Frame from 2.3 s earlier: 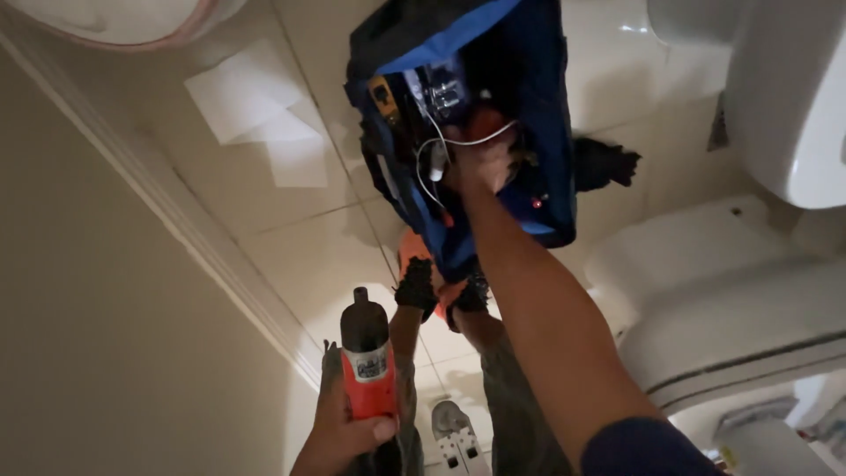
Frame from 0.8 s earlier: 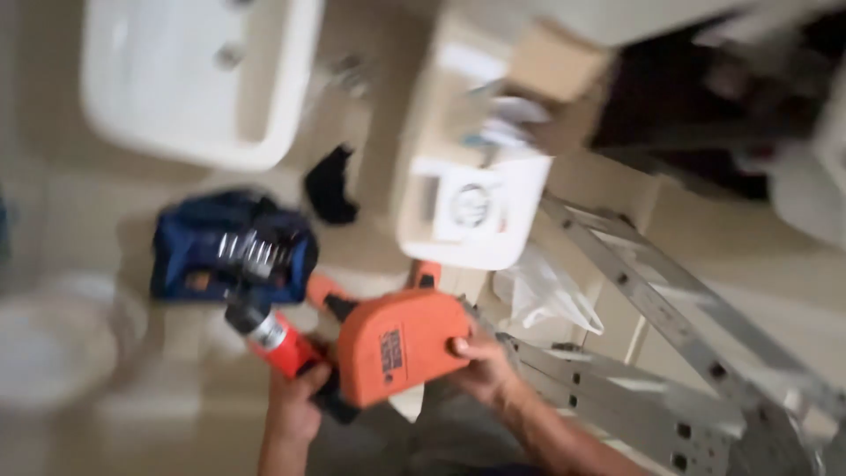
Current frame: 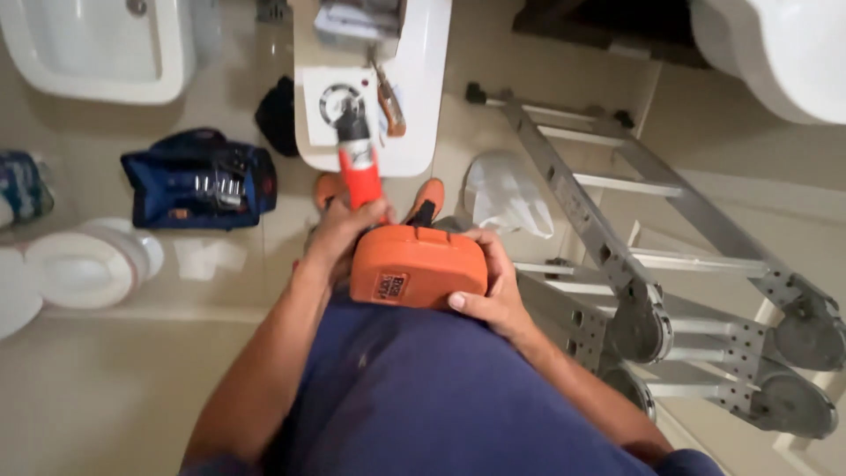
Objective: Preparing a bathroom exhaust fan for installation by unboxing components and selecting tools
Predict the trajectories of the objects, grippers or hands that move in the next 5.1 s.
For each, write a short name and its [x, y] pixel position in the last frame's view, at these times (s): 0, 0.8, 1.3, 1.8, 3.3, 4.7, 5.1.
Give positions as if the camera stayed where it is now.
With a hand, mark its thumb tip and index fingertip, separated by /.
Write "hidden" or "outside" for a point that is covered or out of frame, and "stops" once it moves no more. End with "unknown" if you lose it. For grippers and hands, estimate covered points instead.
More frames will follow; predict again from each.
red and black cordless screwdriver: [362, 185] [441, 210] [425, 200] [376, 165] outside [236, 1] [259, 1]
orange screwdriver bit case: [418, 268] [299, 306] [254, 316] [341, 287] [432, 32] [416, 24] [418, 53]
open cardboard box with fan cover: [360, 21] [360, 21] [360, 21] [360, 21] outside [328, 7] outside
left hand: [389, 202]/[390, 207] [412, 233]/[408, 223] [398, 251]/[396, 244] [380, 211]/[387, 183] outside [278, 21]/[247, 24] [293, 17]/[268, 23]
right hand: [455, 303]/[465, 235] [297, 272]/[329, 262] [258, 338]/[295, 292] [365, 290]/[397, 258] [444, 47]/[453, 59] [433, 45]/[404, 33] [424, 68]/[406, 35]

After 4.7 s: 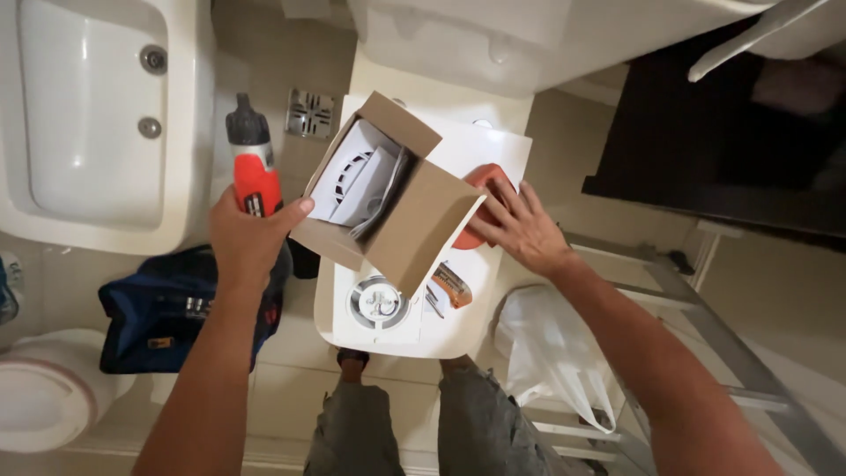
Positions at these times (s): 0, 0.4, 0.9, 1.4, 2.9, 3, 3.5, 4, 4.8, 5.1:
red and black cordless screwdriver: [258, 185] [288, 176] [283, 166] [278, 168] [267, 168] [267, 168] [275, 171] [234, 195] [366, 421] [372, 428]
orange screwdriver bit case: [481, 201] [478, 228] [471, 213] [477, 196] [472, 180] [472, 180] [483, 170] [483, 198] stops
open cardboard box with fan cover: [377, 192] [397, 172] [391, 163] [385, 170] [369, 175] [374, 174] [394, 184] stops
short metal screwdriver bit: hidden hidden hidden hidden hidden hidden hidden [554, 182] [454, 399] [427, 432]
left hand: [309, 209]/[268, 209] [330, 196]/[297, 198] [322, 185]/[288, 187] [320, 186]/[287, 180] [308, 180]/[278, 182] [308, 180]/[277, 183] [316, 186]/[283, 191] [274, 206]/[255, 203] [365, 464]/[429, 379] [371, 474]/[437, 382]
right hand: [498, 221]/[466, 212] [481, 240]/[466, 208] [469, 232]/[467, 191] [496, 136]/[492, 156] [482, 207]/[481, 206] [494, 179]/[492, 181] [516, 162]/[512, 173] [555, 193]/[548, 173] [454, 416]/[475, 391] [422, 438]/[442, 433]

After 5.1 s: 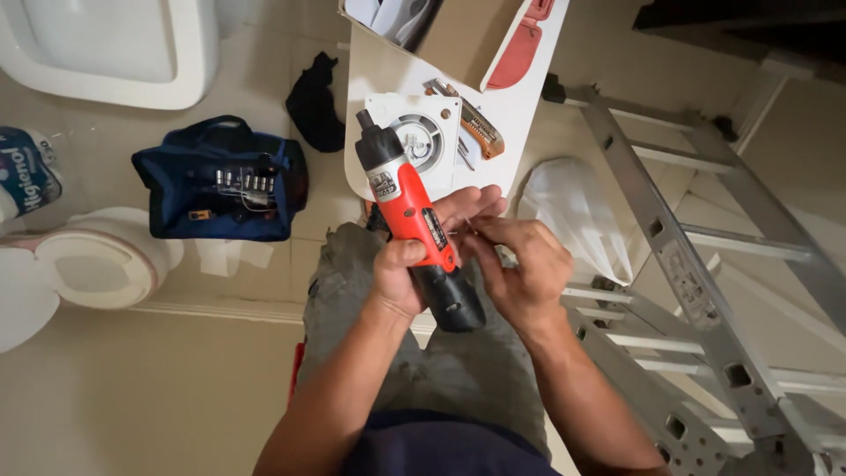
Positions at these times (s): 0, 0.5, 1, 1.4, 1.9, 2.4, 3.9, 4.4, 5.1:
red and black cordless screwdriver: [416, 222] [414, 223] [425, 214] [351, 155] outside outside [295, 0] [294, 0] [412, 235]
orange screwdriver bit case: [521, 42] [521, 42] [521, 42] [521, 42] [505, 8] [513, 12] [519, 49] [522, 46] [527, 38]
open cardboard box with fan cover: [423, 24] [423, 24] [423, 24] [423, 24] outside outside outside outside outside
left hand: [418, 254]/[477, 186] [410, 250]/[474, 186] [422, 232]/[477, 188] [405, 175]/[379, 145] [352, 4]/outside [343, 8]/[317, 0] [339, 8]/[320, 8] outside [446, 252]/[429, 242]
right hand: [462, 235]/[483, 225] [503, 233]/[515, 225] [518, 215]/[525, 208] [526, 115]/[543, 88] [491, 92]/[498, 28] [489, 103]/[499, 31] [546, 103]/[551, 76] [567, 83]/[578, 69] [518, 106]/[522, 86]

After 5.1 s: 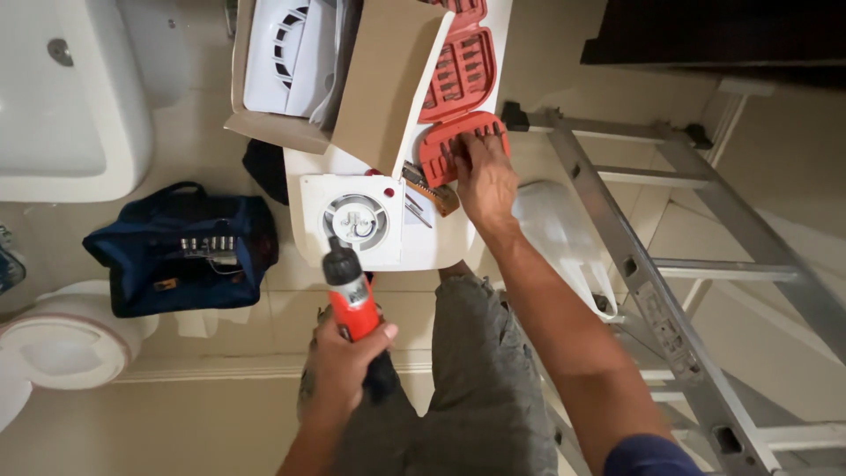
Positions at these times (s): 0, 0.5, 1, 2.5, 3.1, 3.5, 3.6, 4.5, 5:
red and black cordless screwdriver: [356, 317] [345, 335] [356, 337] outside outside outside outside outside outside
left hand: [393, 332]/[376, 321] [382, 347]/[367, 333] [391, 353]/[376, 338] outside outside outside outside outside outside
right hand: [462, 158]/[464, 138] [457, 156]/[466, 134] [456, 146]/[463, 142] outside outside outside outside outside outside

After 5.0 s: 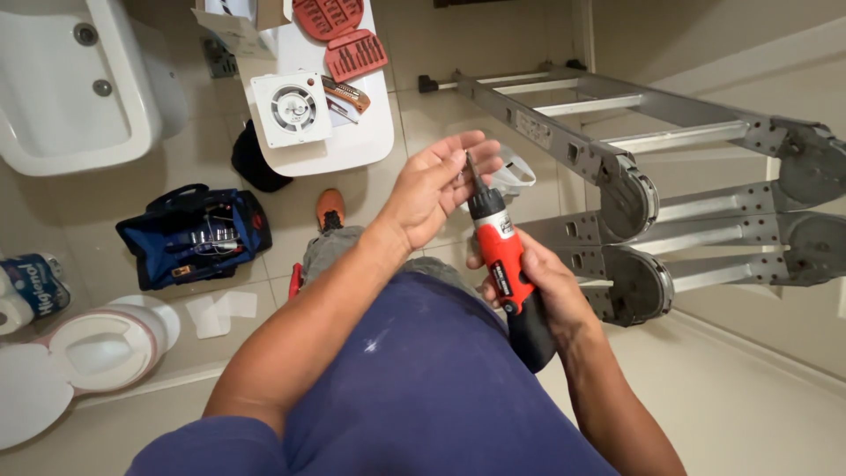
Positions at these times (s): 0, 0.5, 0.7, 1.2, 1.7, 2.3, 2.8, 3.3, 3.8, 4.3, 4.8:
red and black cordless screwdriver: [506, 271] [491, 272] [485, 274] [472, 281] [457, 286] [450, 285] [446, 284] [413, 282] [289, 198] [189, 259] [163, 213]
long metal screwdriver bit: [472, 167] [446, 175] [439, 176] [425, 187] [419, 193] [412, 193] [403, 193] [362, 199] [277, 118] [158, 182] [141, 136]
small metal screws: [465, 156] [442, 163] [436, 163] hidden hidden hidden hidden hidden hidden hidden hidden
left hand: [461, 149]/[476, 132] [431, 135]/[439, 136] [430, 141]/[433, 143] [428, 152]/[422, 152] [419, 156]/[419, 156] [417, 158]/[416, 158] [406, 160]/[411, 163] [340, 144]/[358, 146] [269, 159]/[296, 164] [173, 224]/[200, 228] [147, 178]/[191, 181]
right hand: [524, 251]/[491, 219] [499, 279]/[479, 224] [491, 281]/[473, 224] [472, 296]/[467, 229] [456, 296]/[453, 230] [446, 307]/[444, 240] [437, 308]/[440, 238] [406, 302]/[410, 233] [267, 224]/[297, 161] [327, 148]/[332, 157] [325, 143]/[327, 143]

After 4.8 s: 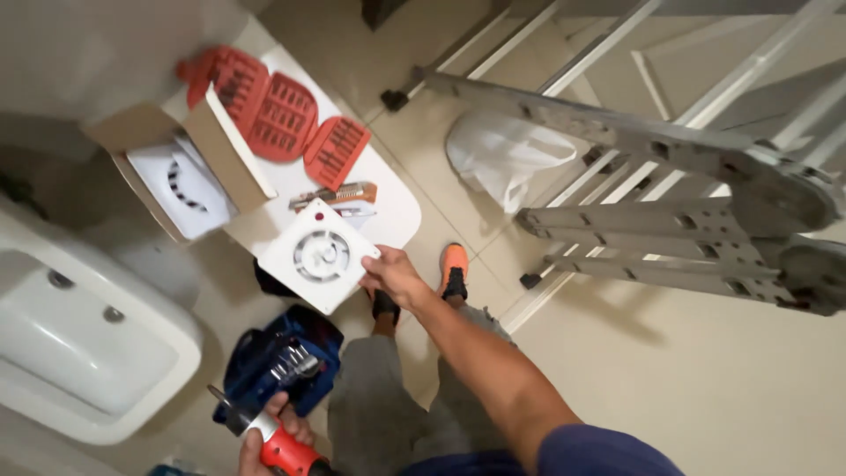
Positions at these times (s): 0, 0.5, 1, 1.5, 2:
red and black cordless screwdriver: [286, 452] [421, 343] [529, 330] [539, 346] [428, 419]
white square exhaust fan: [320, 257] [596, 251] [627, 290] [639, 304] [487, 367]
long metal screwdriver bit: [215, 394] [380, 237] [502, 221] [537, 230] hidden
left hand: [250, 432]/[283, 397] [430, 290]/[427, 280] [560, 283]/[535, 273] [590, 326]/[549, 284] [469, 399]/[445, 361]
right hand: [364, 258]/[362, 250] [665, 230]/[646, 218] [677, 229]/[658, 220] [669, 227]/[651, 221] [550, 243]/[511, 259]

